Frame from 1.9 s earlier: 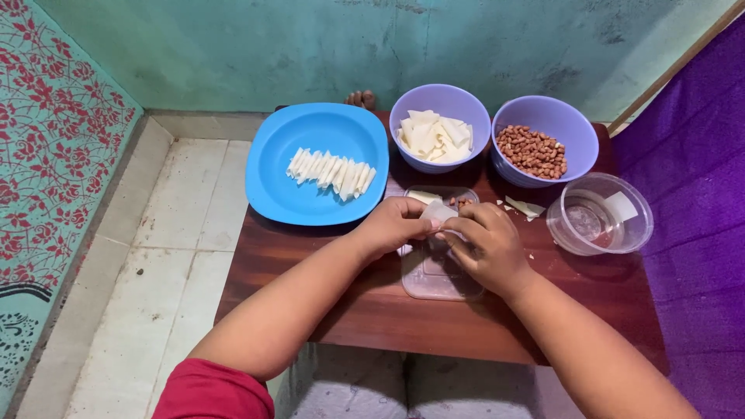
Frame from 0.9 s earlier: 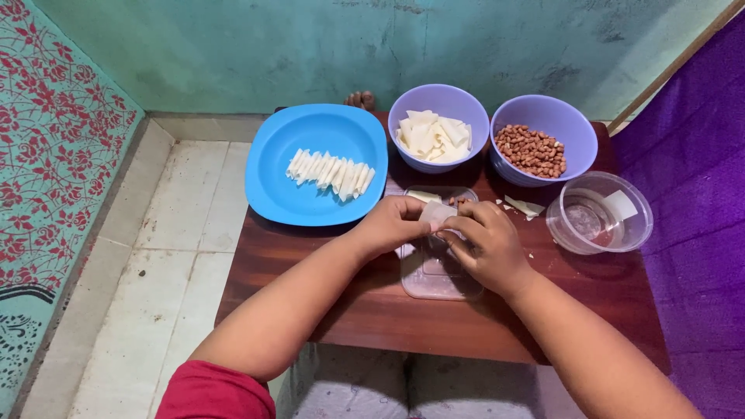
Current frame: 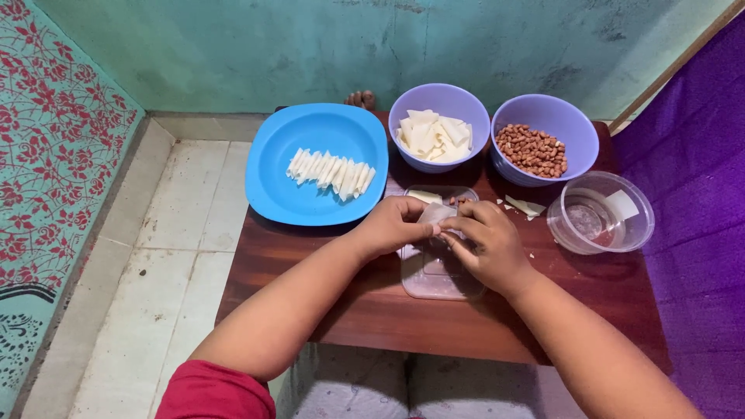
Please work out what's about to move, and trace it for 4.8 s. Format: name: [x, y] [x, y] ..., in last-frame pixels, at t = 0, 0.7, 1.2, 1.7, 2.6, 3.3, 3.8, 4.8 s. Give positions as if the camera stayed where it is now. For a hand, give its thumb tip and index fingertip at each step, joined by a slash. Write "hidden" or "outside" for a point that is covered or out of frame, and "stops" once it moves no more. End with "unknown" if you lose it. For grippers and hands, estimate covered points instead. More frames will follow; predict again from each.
right hand: [446, 231]/[445, 226] [442, 231]/[442, 226] [440, 231]/[445, 221] [440, 232]/[443, 227] [446, 226]/[452, 224] [445, 223]/[448, 202] [442, 228]/[444, 219] [449, 221]/[449, 222]

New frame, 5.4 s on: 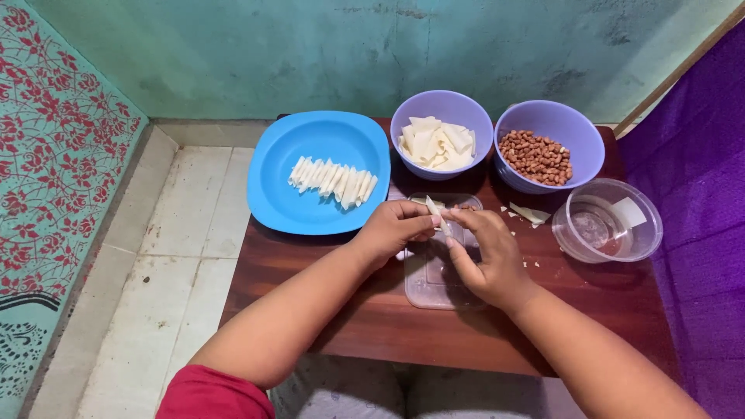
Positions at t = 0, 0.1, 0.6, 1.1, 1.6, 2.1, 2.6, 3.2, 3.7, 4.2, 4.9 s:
small pale pastry wrapper: [439, 218] [439, 218] [439, 228] [446, 236] [441, 225] hidden hidden hidden hidden hidden hidden
left hand: [435, 222]/[435, 218] [435, 222]/[435, 218] [436, 234]/[440, 223] [435, 245]/[438, 239] [424, 235]/[428, 229] [325, 183]/[328, 185] [326, 185]/[326, 190] [342, 163]/[336, 161] [421, 228]/[415, 222] [415, 223]/[414, 217] [443, 248]/[440, 218]
right hand: [449, 238]/[451, 212] [450, 239]/[452, 212] [447, 235]/[451, 227] [446, 233]/[451, 234] [443, 233]/[459, 221] [442, 231]/[455, 218] [443, 231]/[455, 218] [449, 227]/[456, 216] [441, 238]/[439, 229] [441, 241]/[438, 226] [452, 231]/[450, 238]

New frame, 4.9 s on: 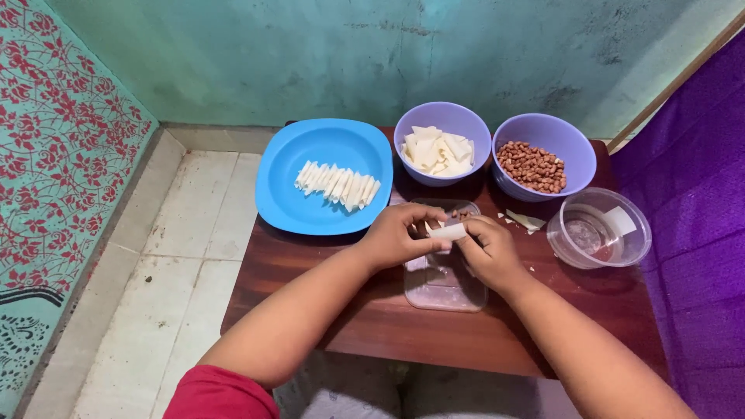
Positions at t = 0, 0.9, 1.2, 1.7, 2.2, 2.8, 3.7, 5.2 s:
small pale pastry wrapper: [447, 232] [445, 232] [442, 235] [445, 232] [443, 223] [443, 228] [433, 220] [445, 224]
left hand: [445, 248]/[443, 219] [445, 233]/[440, 229] [438, 231]/[439, 225] [440, 235]/[443, 210] [434, 222]/[434, 221] [435, 228]/[436, 226] [433, 224]/[433, 217] [438, 233]/[440, 231]
right hand: [454, 232]/[451, 239] [450, 230]/[455, 234] [444, 234]/[450, 235] [452, 229]/[454, 230] [448, 232]/[452, 236] [448, 233]/[450, 232] [471, 221]/[472, 217] [455, 238]/[463, 232]

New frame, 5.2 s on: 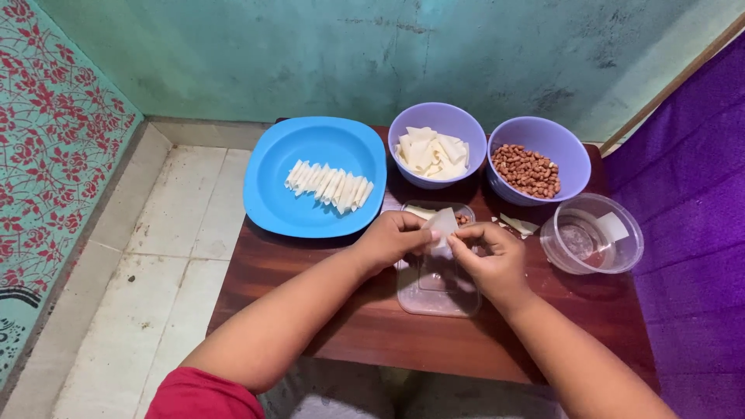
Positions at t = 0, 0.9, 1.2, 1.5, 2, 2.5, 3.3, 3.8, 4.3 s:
right hand: [449, 242]/[458, 235] [438, 245]/[442, 238] stops

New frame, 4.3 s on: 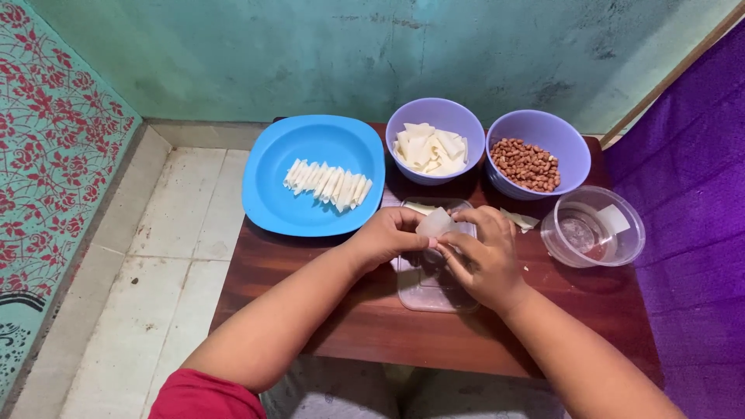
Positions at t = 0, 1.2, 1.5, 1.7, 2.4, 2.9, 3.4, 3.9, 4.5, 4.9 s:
small pale pastry wrapper: [435, 225] [435, 234] [433, 234] [432, 233] [441, 223] [444, 230] [444, 241] [440, 236] [436, 221] [436, 219]
left hand: [428, 244]/[433, 230] [434, 251]/[442, 236] [432, 247]/[437, 239] [429, 239]/[432, 241] [437, 234]/[433, 224] [439, 235]/[443, 221] [442, 248]/[449, 243] [436, 239]/[441, 232] [432, 229]/[434, 226] [432, 228]/[434, 224]
right hand: [436, 243]/[442, 240] [440, 240]/[453, 237] [450, 229]/[449, 222] [441, 244]/[443, 219] [447, 232]/[443, 226] [449, 237]/[440, 240] [446, 243]/[437, 255] [448, 240]/[443, 238] [565, 226]/[578, 225] [580, 219]/[602, 191]

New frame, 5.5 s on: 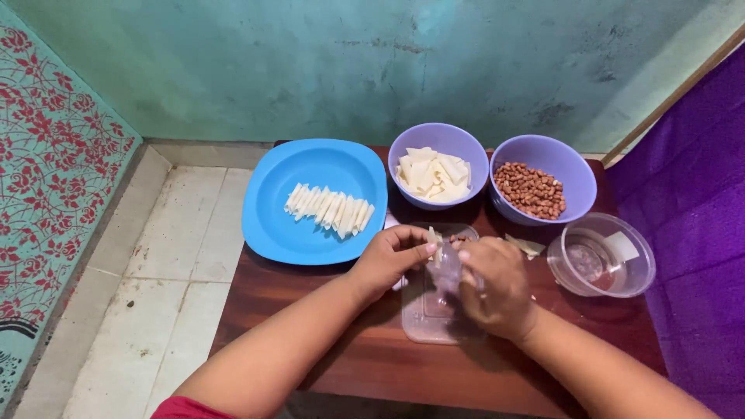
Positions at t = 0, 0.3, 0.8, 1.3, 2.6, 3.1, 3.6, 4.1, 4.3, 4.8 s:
small pale pastry wrapper: [435, 243] [431, 241] [436, 248] [439, 256] [448, 252] [440, 252] [364, 205] hidden hidden hidden
left hand: [436, 249]/[433, 244] [428, 251]/[433, 245] [431, 253]/[435, 245] [442, 267]/[443, 253] [432, 268]/[436, 261] [428, 263]/[430, 258] [356, 213]/[355, 214] [345, 216]/[339, 222] [371, 206]/[363, 207] [429, 262]/[425, 251]
right hand: [460, 274]/[456, 254] [446, 288]/[456, 250] [440, 272]/[443, 246] [443, 264]/[445, 255] [445, 260]/[448, 264] [445, 263]/[443, 261] [438, 265]/[439, 255] [439, 266]/[438, 254] [448, 258]/[447, 249] [440, 269]/[439, 261]

